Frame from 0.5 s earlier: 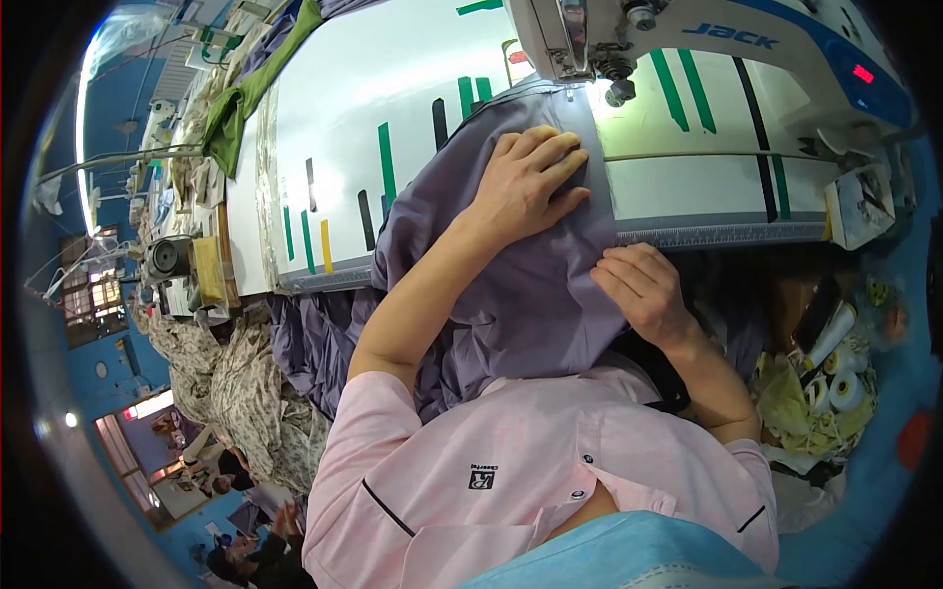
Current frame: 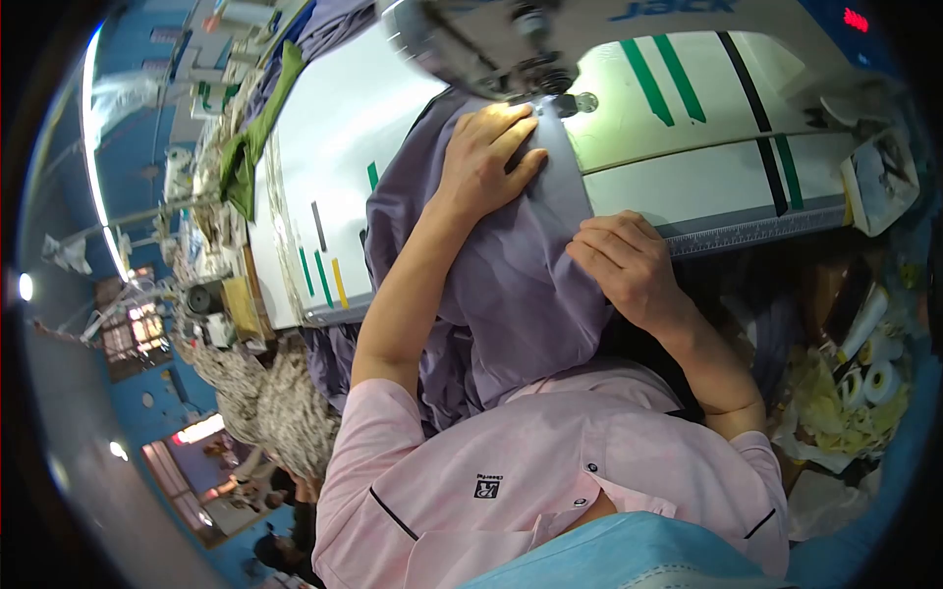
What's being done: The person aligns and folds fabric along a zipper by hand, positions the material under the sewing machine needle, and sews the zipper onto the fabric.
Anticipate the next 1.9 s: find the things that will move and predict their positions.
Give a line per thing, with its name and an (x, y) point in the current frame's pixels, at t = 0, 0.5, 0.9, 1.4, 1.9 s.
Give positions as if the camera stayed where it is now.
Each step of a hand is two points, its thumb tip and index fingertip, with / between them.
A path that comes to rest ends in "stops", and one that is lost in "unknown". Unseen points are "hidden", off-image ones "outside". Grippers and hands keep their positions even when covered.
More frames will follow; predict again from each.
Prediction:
purple fabric garment: (501, 258) (522, 221) (525, 221) (530, 257) (558, 285)
left hand: (539, 154)/(535, 120) (509, 113)/(501, 93) (513, 108)/(501, 115) (504, 135)/(493, 117) (552, 241)/(565, 215)
right hand: (586, 260)/(581, 247) (589, 259)/(592, 249) (589, 269)/(590, 257) (882, 218)/(886, 209) (865, 199)/(871, 194)

